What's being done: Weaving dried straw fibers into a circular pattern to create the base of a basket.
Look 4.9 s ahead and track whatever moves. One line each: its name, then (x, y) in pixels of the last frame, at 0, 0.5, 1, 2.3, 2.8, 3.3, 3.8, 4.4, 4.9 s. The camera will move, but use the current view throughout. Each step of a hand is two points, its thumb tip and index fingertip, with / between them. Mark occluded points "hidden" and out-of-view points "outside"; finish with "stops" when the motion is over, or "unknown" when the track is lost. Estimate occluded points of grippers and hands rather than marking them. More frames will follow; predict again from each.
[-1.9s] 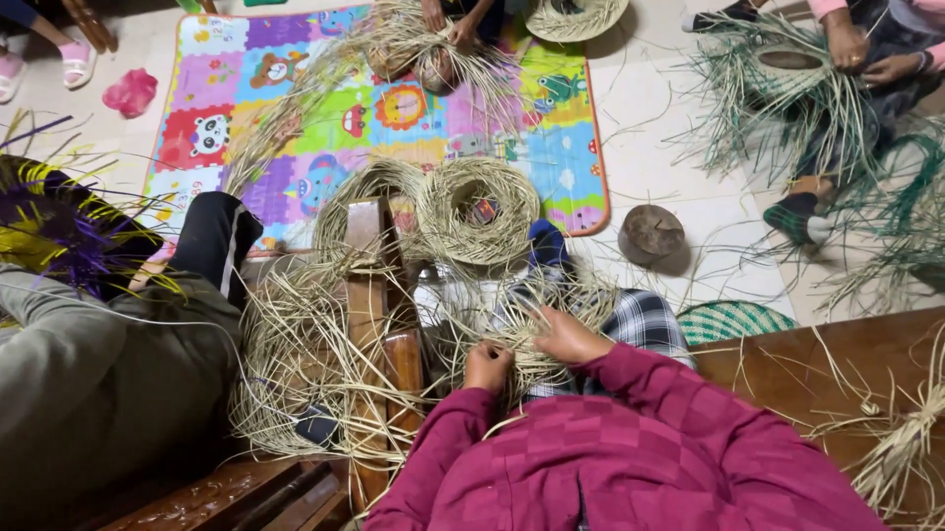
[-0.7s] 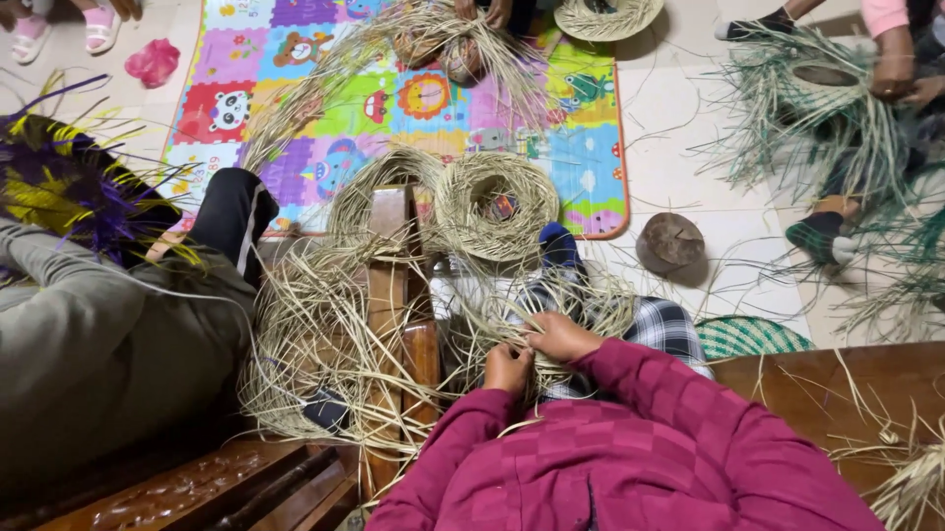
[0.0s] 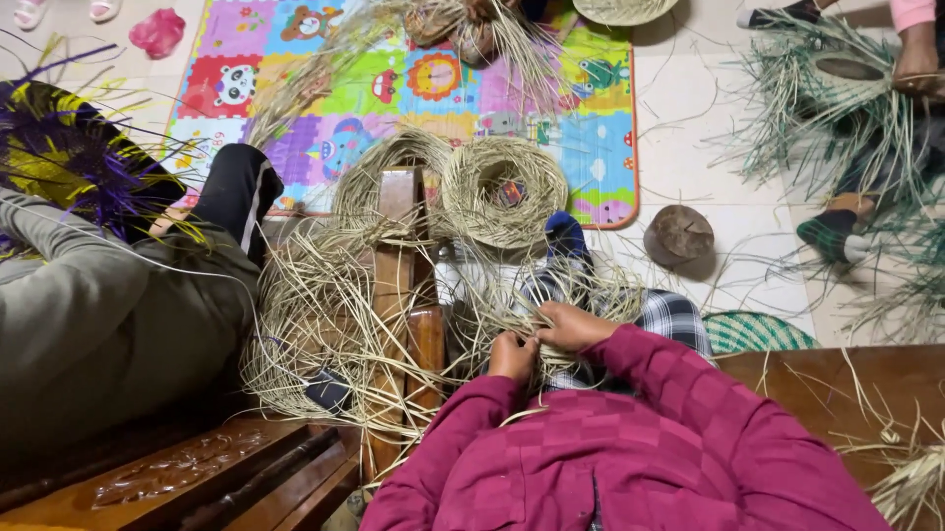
right hand: (538, 343)/(541, 337) (537, 310)/(535, 306) (541, 330)/(538, 330) (537, 337)/(540, 333) (540, 343)/(547, 344) (549, 336)/(547, 338) (535, 351)/(542, 347) (551, 330)/(547, 329) (549, 338)/(551, 332)

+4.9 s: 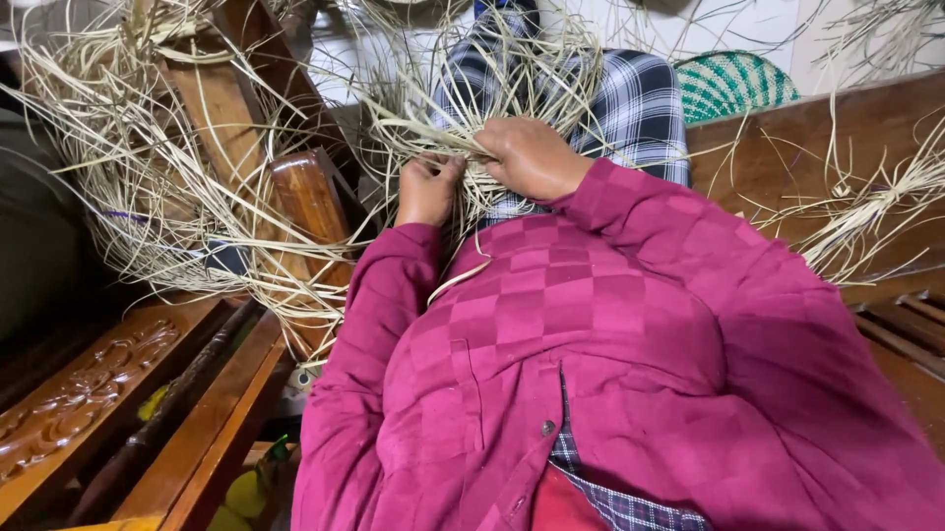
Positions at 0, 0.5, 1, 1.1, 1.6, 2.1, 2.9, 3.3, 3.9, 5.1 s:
right hand: (486, 161)/(489, 153) (485, 161)/(494, 155) (477, 161)/(491, 154) (478, 164)/(489, 154) (477, 176)/(485, 169) (480, 188)/(492, 179) (474, 181)/(483, 174) (463, 172)/(464, 175) (452, 155)/(467, 167) (448, 161)/(444, 164)

